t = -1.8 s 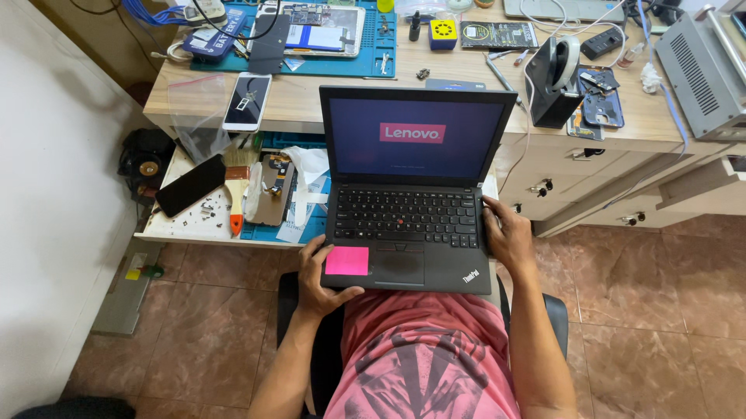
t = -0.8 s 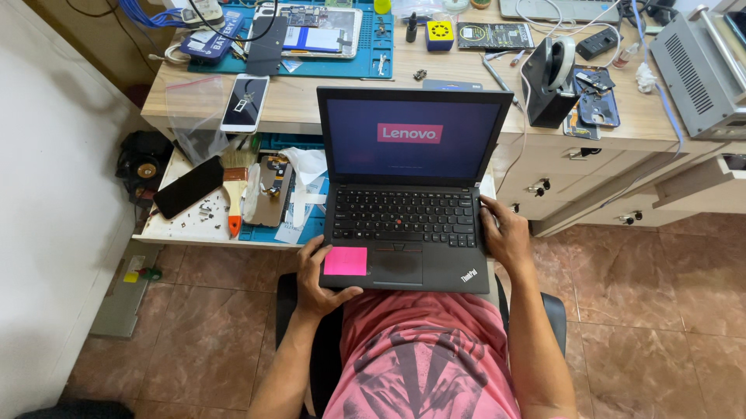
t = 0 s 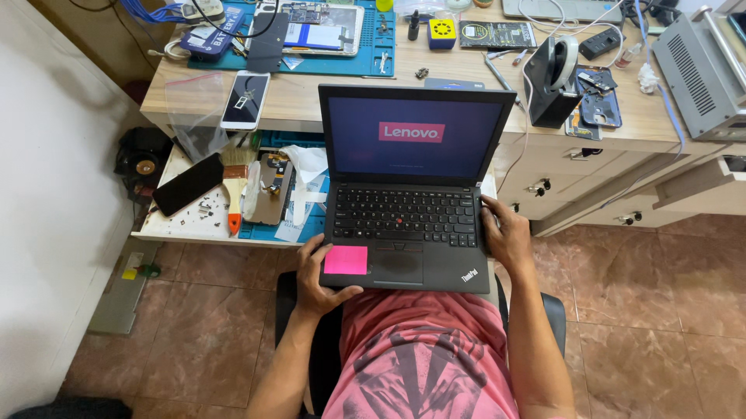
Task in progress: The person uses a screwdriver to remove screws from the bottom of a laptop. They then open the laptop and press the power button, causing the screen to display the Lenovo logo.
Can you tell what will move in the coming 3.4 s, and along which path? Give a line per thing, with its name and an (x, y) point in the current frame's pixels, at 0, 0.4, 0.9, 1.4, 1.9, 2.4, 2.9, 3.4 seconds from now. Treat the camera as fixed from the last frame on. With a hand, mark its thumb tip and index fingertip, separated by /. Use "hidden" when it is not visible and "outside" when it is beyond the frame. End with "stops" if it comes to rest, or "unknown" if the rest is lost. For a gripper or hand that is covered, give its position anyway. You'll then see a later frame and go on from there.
right hand: (484, 209)/(479, 194) (484, 210)/(480, 194) (485, 210)/(479, 194) (485, 210)/(480, 194) (468, 249)/(467, 224) (505, 210)/(483, 208) stops

